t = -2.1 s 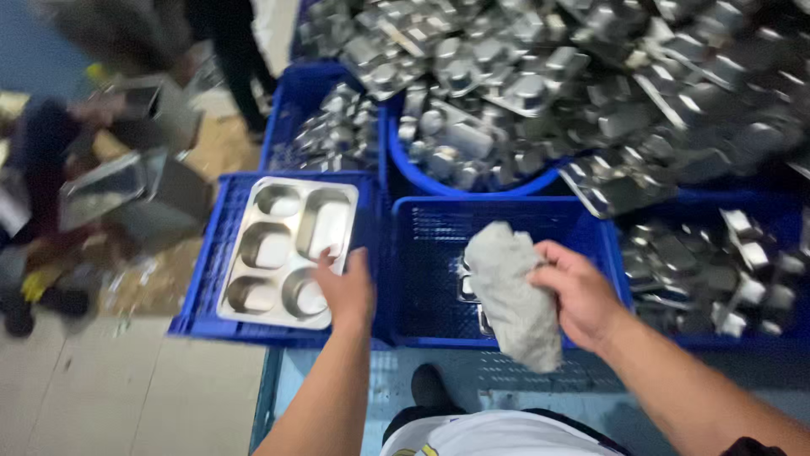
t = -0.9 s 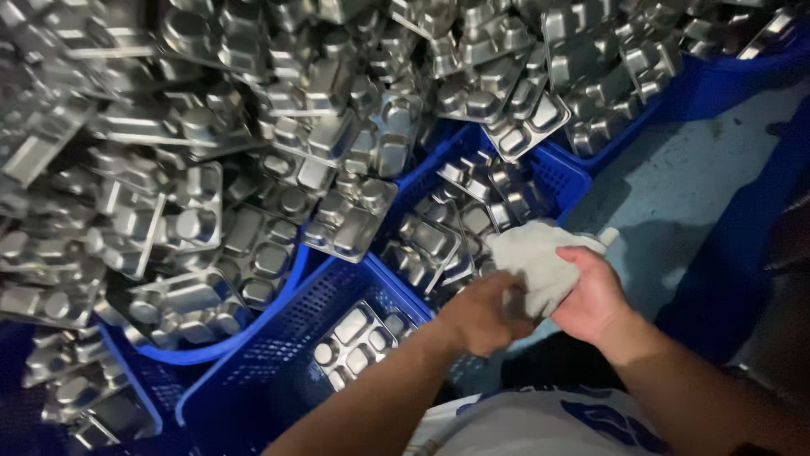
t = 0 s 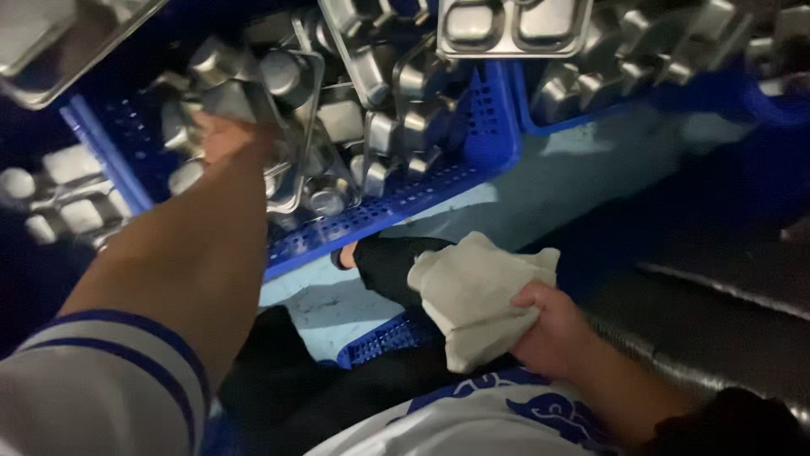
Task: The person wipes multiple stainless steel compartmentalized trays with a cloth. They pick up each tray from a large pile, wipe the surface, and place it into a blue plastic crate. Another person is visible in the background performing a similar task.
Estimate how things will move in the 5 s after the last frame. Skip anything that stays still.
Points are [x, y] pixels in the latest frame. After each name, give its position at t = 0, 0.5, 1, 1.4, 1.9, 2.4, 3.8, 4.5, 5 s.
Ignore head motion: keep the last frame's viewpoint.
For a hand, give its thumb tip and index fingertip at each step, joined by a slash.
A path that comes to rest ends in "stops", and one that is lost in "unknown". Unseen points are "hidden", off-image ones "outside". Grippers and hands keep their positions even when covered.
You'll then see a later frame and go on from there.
grey wiping cloth: [481, 298] [514, 169] hidden hidden hidden hidden hidden [142, 344] outside
steel compartment tray: [247, 127] [430, 172] [378, 164] [285, 113] [205, 60] outside [328, 213] [14, 329] outside
left hand: [275, 124]/[196, 117] [398, 296]/[369, 193] unknown
right hand: [516, 297]/[485, 274] [534, 115]/[474, 106] unknown

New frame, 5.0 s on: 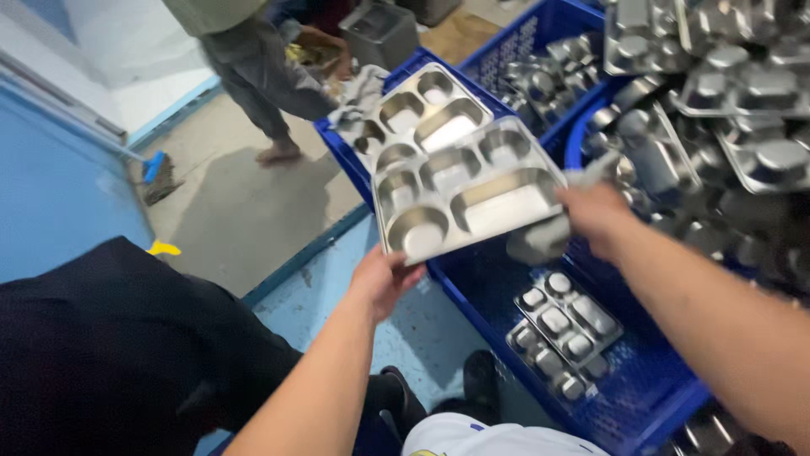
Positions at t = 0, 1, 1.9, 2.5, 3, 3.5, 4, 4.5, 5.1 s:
grey wiping cloth: [551, 231] outside outside outside outside outside outside outside outside
steel compartment tray: [468, 190] [394, 136] stops
left hand: [406, 252]/[411, 237] outside outside outside outside outside outside outside unknown
right hand: [556, 189]/[557, 191] outside outside outside outside outside outside outside outside

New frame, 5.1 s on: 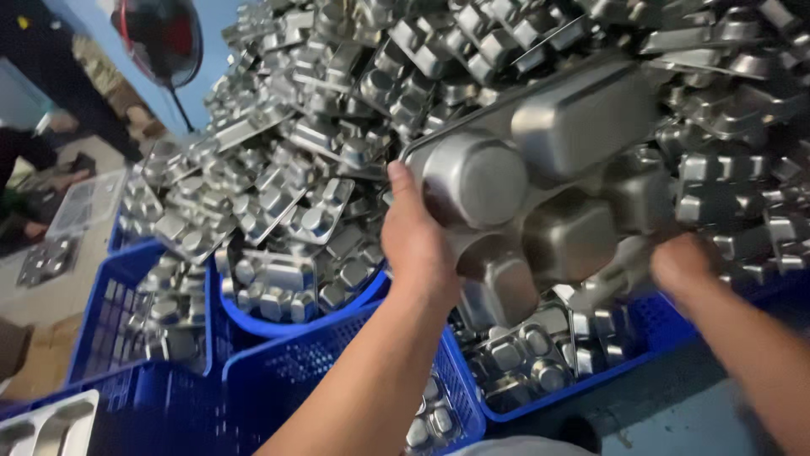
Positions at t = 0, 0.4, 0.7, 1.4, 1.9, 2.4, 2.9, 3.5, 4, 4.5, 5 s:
grey wiping cloth: [623, 272] [719, 169] [663, 204] [667, 139] [685, 210] [637, 218] [622, 224] [555, 290] [415, 372] [164, 344] [341, 361]
steel compartment tray: [538, 190] [558, 190] [525, 191] [667, 205] [593, 210] [623, 227] [641, 264] [528, 281] [339, 420] outside outside
left hand: [390, 168]/[436, 180] [416, 167]/[462, 196] [393, 182]/[429, 186] [736, 256]/[661, 263] [503, 220]/[518, 223] [530, 241]/[552, 237] [550, 243]/[553, 249] [454, 304]/[478, 302] outside outside [294, 380]/[296, 371]
right hand: [634, 225]/[627, 221] [721, 176]/[717, 162] [691, 243]/[713, 205] [742, 135]/[702, 156] [691, 226]/[689, 201] [637, 235]/[626, 171] [608, 223]/[608, 209] [539, 265]/[533, 275] [383, 349]/[390, 355] [125, 335]/[137, 345] [335, 340]/[321, 349]

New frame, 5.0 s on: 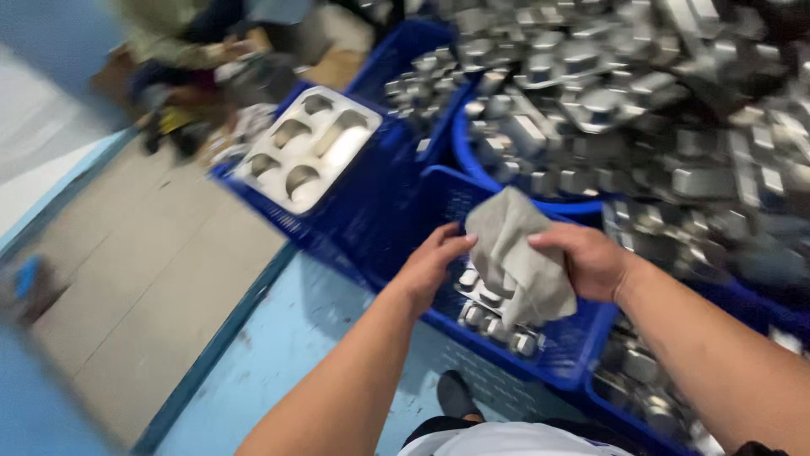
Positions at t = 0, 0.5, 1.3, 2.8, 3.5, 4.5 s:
grey wiping cloth: [519, 257] [758, 382] outside outside outside outside
steel compartment tray: hidden hidden [741, 347] outside outside outside
left hand: [473, 238]/[468, 230] [781, 362]/[783, 355] [704, 379]/[753, 379] outside outside outside
right hand: [532, 237]/[509, 232] outside/[778, 433] outside outside outside outside

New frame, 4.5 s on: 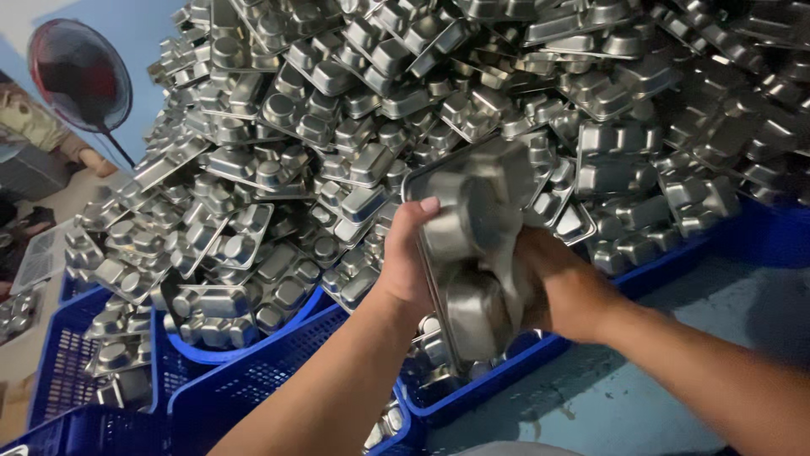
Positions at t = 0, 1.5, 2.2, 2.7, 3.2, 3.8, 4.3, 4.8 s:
grey wiping cloth: [509, 260] [675, 270] [509, 139] hidden hidden [601, 225] [514, 161] [559, 194]
steel compartment tray: [475, 253] [545, 239] [460, 245] [452, 210] [471, 209] [487, 234] [499, 201] [487, 193]
left hand: [429, 204]/[481, 205] [433, 218]/[498, 199] [343, 170]/[404, 157] [298, 167]/[354, 150] [488, 339]/[534, 214] [413, 239]/[447, 242] [444, 231]/[452, 184] [465, 216]/[459, 184]
right hand: [515, 320]/[501, 234] [644, 126]/[614, 141] [502, 208]/[507, 202] [584, 190]/[554, 187] [571, 181]/[521, 202] [568, 212]/[603, 204] [533, 190]/[527, 183] [551, 269]/[553, 227]

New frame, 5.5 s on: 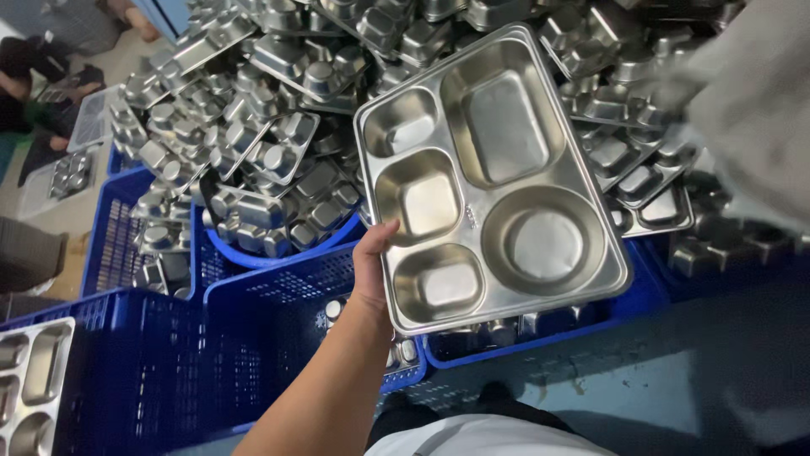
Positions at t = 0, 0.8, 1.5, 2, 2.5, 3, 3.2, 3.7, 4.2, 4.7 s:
grey wiping cloth: [753, 120] [362, 213] [216, 286] [184, 252] [173, 275] [407, 229] [473, 240] [580, 261] [600, 305] [589, 295]
steel compartment tray: [487, 184] [303, 286] [177, 293] [158, 337] [49, 346] [49, 346] [49, 346] hidden hidden hidden
steel compartment tray: hidden hidden hidden hidden hidden hidden hidden [476, 241] [476, 241] [468, 220]
left hand: [394, 222]/[425, 213] [236, 377]/[234, 349] [66, 407]/[86, 407] [123, 427]/[124, 405] [128, 367]/[156, 370] [393, 215]/[410, 212] [456, 211]/[463, 212] [600, 337]/[615, 282] [506, 272]/[501, 263] [502, 212]/[497, 228]
right hand: [756, 86]/[723, 90] [357, 249]/[372, 252] [181, 299]/[194, 297] [174, 286]/[186, 281] [163, 279]/[172, 276] [424, 274]/[431, 222] [475, 279]/[511, 227] [624, 264]/[597, 266] [622, 307]/[607, 299] [607, 294]/[591, 288]

